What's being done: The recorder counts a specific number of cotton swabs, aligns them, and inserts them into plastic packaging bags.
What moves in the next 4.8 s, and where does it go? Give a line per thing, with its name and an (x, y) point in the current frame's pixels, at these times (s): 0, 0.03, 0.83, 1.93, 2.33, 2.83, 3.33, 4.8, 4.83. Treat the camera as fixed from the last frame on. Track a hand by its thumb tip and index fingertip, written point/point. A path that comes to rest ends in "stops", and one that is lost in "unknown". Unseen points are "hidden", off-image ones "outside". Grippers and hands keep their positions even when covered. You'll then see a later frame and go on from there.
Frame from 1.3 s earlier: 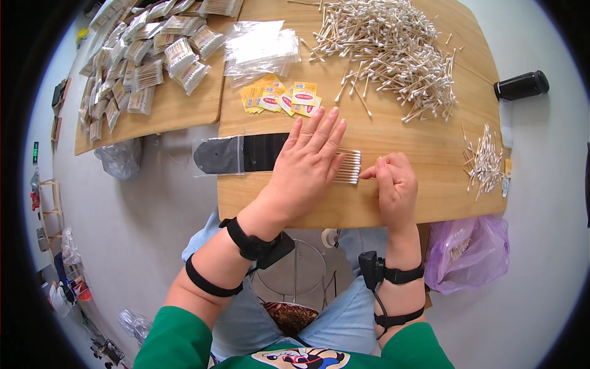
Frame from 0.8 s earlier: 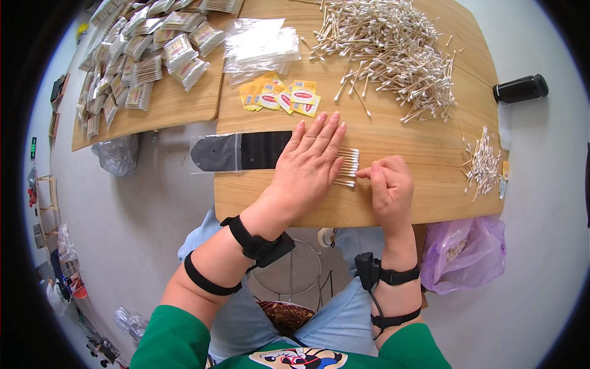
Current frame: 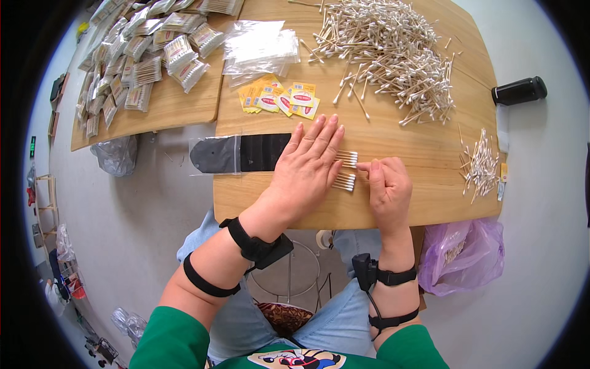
row of aligned cotton swabs: (341, 171) (341, 171) (341, 172) (342, 171) (342, 171) (343, 170) (325, 163) (251, 152) (251, 151)
single cotton swab: (360, 104) (360, 104) (360, 104) (345, 112) (377, 120) stops
right hand: (370, 162)/(361, 171) (372, 162)/(362, 170) (367, 156)/(361, 158) (362, 143)/(355, 134) (380, 135)/(376, 125) (346, 182)/(355, 147) (333, 182)/(348, 144) (262, 165)/(260, 130) (260, 165)/(258, 130)

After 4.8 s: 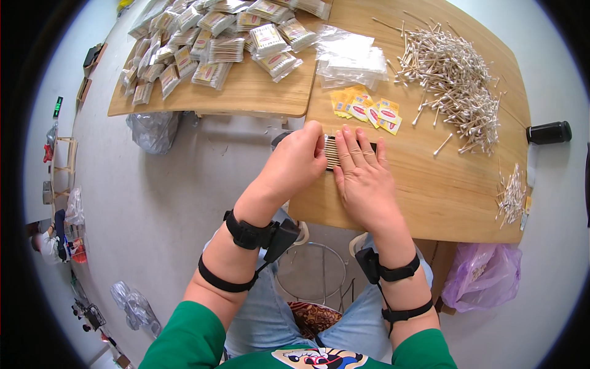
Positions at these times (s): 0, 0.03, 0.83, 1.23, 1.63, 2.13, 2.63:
row of aligned cotton swabs: (334, 153) (334, 152) (324, 154) (317, 153) (302, 152) stops
pile of yellow paper labels: (365, 109) (365, 109) (365, 109) (365, 109) (370, 111) (348, 100) (344, 103)
left hand: (320, 148)/(313, 145) (321, 147)/(313, 144) (305, 123)/(301, 133) (305, 129)/(294, 136) (377, 137)/(382, 112) (362, 132)/(362, 105) (407, 161)/(427, 145)
right hand: (338, 167)/(343, 134) (336, 167)/(341, 134) (316, 176)/(350, 136) (313, 174)/(343, 133) (401, 135)/(408, 109) (422, 154)/(428, 132) (449, 153)/(464, 130)

